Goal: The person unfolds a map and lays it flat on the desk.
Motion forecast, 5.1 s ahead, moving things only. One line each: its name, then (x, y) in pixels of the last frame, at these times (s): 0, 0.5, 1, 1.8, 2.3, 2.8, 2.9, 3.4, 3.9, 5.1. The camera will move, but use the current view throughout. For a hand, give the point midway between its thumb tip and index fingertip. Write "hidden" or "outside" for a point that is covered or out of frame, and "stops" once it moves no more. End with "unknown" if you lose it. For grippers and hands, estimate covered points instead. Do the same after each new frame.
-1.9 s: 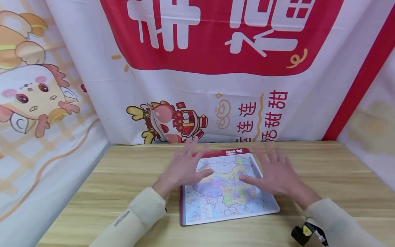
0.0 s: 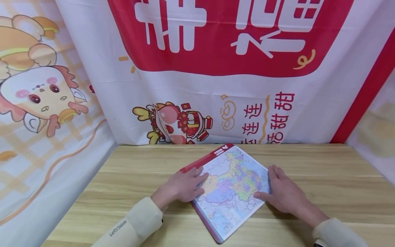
folding China map with red border: (226, 188) (228, 188) (228, 188) (227, 188) (228, 188) (228, 188) (228, 188) (228, 186) (229, 187) (233, 182)
left hand: (203, 184) (210, 175) (212, 174) (206, 184) (205, 188) (209, 175) (209, 176) (206, 181) (201, 182) (195, 180)
right hand: (258, 179) (251, 191) (250, 195) (255, 182) (256, 180) (249, 191) (249, 192) (249, 185) (250, 179) (262, 167)

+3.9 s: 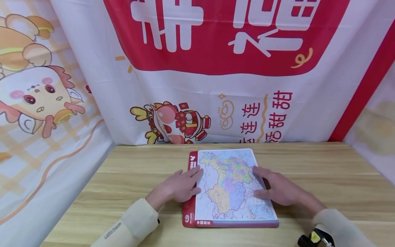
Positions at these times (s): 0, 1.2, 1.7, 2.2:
folding China map with red border: (227, 186) (231, 181) (243, 177) hidden
left hand: (199, 181) (193, 180) (187, 180) unknown
right hand: (248, 178) (260, 166) (287, 156) unknown

